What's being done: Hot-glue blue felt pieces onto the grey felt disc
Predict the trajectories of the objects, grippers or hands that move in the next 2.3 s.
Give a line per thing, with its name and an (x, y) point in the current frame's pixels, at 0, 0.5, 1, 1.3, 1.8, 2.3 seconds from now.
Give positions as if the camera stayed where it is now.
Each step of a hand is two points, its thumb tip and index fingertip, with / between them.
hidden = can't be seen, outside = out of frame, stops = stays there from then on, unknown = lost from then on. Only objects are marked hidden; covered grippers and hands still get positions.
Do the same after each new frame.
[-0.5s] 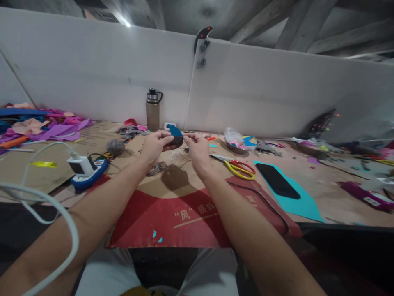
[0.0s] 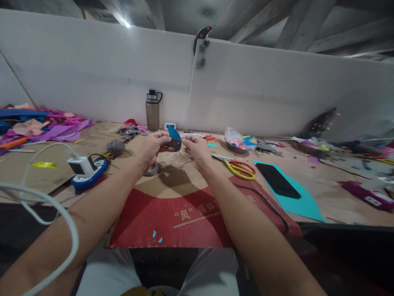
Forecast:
grey felt crescent with blue tip: (175, 139) (175, 143) (181, 143) (180, 145) stops
left hand: (172, 139)/(172, 138) (175, 140)/(171, 141) (184, 145)/(183, 142) (181, 143)/(179, 139) (176, 141)/(175, 137) (178, 140)/(178, 142)
right hand: (182, 139)/(181, 140) (180, 141)/(182, 144) (180, 139)/(181, 141) (181, 139)/(180, 139) (183, 139)/(189, 139) (184, 140)/(186, 142)

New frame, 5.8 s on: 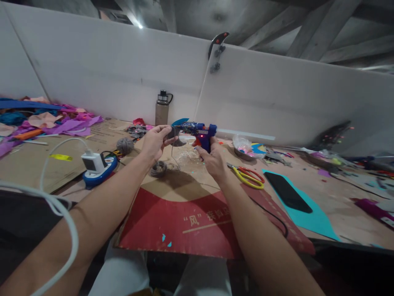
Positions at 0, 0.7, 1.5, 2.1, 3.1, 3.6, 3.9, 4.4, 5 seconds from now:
grey felt crescent with blue tip: (175, 129) (175, 129) (174, 128) (179, 130) (185, 134) (186, 135) stops
blue hot glue gun: (203, 132) (203, 133) (207, 132) (203, 155) (216, 161) (216, 161) hidden hidden hidden
left hand: (171, 127)/(170, 128) (171, 126)/(170, 128) (170, 125)/(168, 127) (177, 130)/(176, 131) (183, 132)/(182, 132) stops
right hand: (198, 145)/(197, 137) (197, 144)/(199, 132) (201, 143)/(203, 135) (203, 147)/(207, 150) (189, 139)/(186, 140) (193, 136)/(189, 143) (196, 135)/(195, 142) stops

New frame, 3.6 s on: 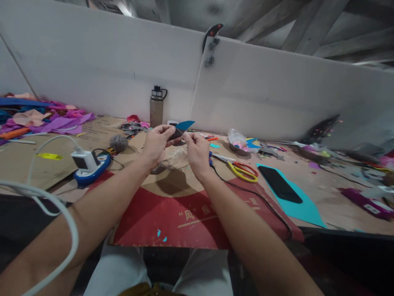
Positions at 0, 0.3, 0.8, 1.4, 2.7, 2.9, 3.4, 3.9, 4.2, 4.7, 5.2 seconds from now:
left hand: (176, 127)/(175, 129) (177, 129)/(176, 131) (178, 128)/(177, 130) (178, 128)/(177, 130) (178, 129)/(178, 131) (179, 129)/(180, 131) (180, 132)/(181, 130) (178, 131)/(179, 130) (180, 134)/(181, 128) (176, 136)/(181, 131) (176, 129)/(178, 124)
right hand: (187, 132)/(183, 139) (190, 130)/(189, 138) (190, 131)/(188, 136) (189, 133)/(187, 138) (189, 133)/(188, 133) (191, 133)/(189, 134) (190, 135)/(190, 137) (184, 137)/(184, 139) (178, 140)/(174, 138) (171, 147)/(168, 139) (175, 150)/(170, 139)

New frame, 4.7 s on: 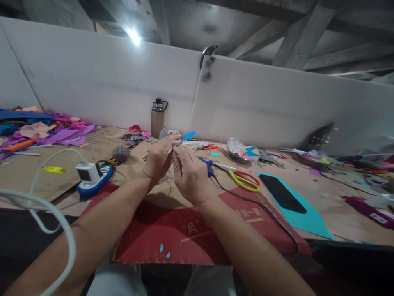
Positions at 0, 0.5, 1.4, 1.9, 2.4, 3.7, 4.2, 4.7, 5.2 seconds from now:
grey felt crescent with blue tip: (183, 138) (181, 138) (182, 142) (185, 145) (186, 146) stops
left hand: (179, 147)/(183, 142) (178, 141)/(180, 136) (179, 139)/(178, 138) (181, 142)/(179, 139) (183, 143)/(184, 141) (190, 148)/(193, 148) (186, 144)/(189, 147) (183, 143)/(186, 145) (184, 143)/(183, 146)
right hand: (174, 158)/(171, 150) (178, 161)/(173, 151) (192, 151)/(186, 147) (194, 145)/(191, 145) (194, 145)/(192, 148) (190, 148)/(188, 149) (192, 150)/(194, 147) (194, 150)/(195, 139) (193, 148)/(192, 147)

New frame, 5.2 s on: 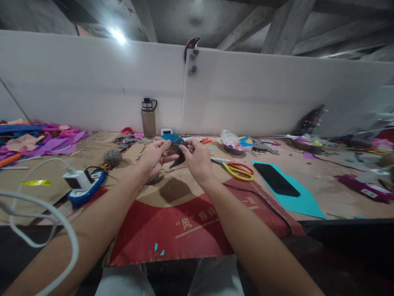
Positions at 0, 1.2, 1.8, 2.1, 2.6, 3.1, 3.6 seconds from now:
grey felt crescent with blue tip: (177, 144) (129, 127) (134, 131) (144, 136) (159, 143) (160, 142) (164, 144)
roll of jute twine: hidden (161, 170) (166, 189) stops
left hand: (172, 141)/(171, 144) (121, 126)/(120, 129) (125, 129)/(125, 132) unknown
right hand: (181, 145)/(181, 144) (186, 140)/(185, 144) (160, 185)/(164, 187) (166, 170)/(169, 174) (175, 154)/(174, 158) (164, 145)/(164, 143) (181, 140)/(182, 143)

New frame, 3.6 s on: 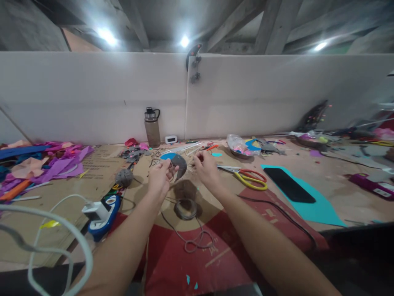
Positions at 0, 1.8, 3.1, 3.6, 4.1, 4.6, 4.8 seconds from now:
grey felt crescent with blue tip: (177, 161) (166, 159) (170, 159) stops
blue hot glue gun: hidden (210, 152) hidden (193, 158) (196, 157) (199, 155) (200, 155)
left hand: (170, 160)/(171, 162) (158, 156)/(157, 160) (165, 156)/(163, 161) (166, 156)/(163, 160) stops
right hand: (195, 156)/(195, 159) (208, 163)/(206, 160) unknown

